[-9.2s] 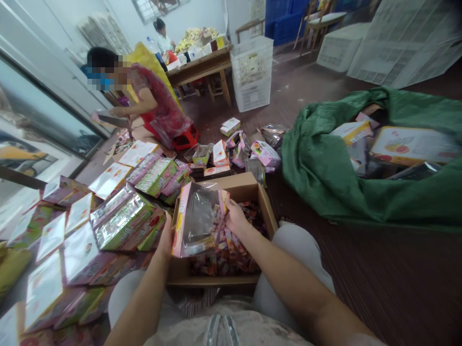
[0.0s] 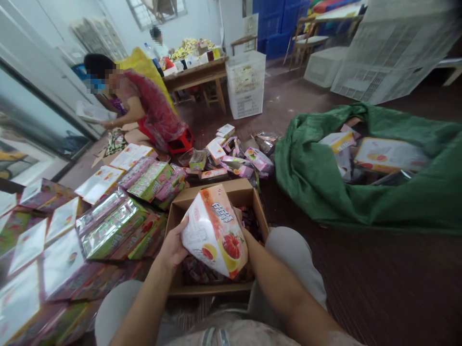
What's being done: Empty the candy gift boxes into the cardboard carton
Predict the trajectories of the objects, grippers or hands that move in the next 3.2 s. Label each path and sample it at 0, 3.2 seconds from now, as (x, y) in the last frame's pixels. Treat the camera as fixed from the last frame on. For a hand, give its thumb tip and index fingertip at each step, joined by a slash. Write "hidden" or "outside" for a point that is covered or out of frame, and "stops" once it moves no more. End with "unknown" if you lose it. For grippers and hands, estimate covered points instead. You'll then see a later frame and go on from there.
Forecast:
orange grapefruit candy box: (214, 234) (164, 189)
left hand: (192, 217)/(198, 214) outside
right hand: (224, 203)/(226, 213) (195, 252)/(204, 243)

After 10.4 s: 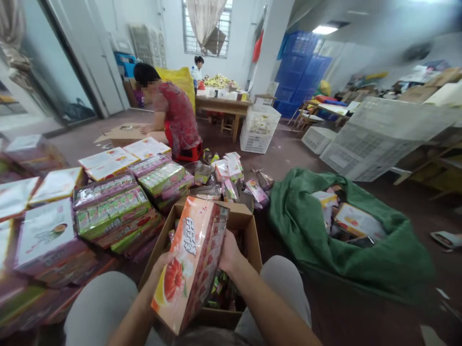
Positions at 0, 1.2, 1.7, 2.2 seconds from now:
orange grapefruit candy box: (191, 261) (195, 243) (186, 232) (195, 217)
left hand: (180, 255)/(193, 245) (189, 221)/(200, 226) (165, 221)/(180, 227) (169, 221)/(189, 215)
right hand: (212, 227)/(200, 229) (225, 223)/(223, 229) (229, 222)/(224, 226) (207, 242)/(219, 220)

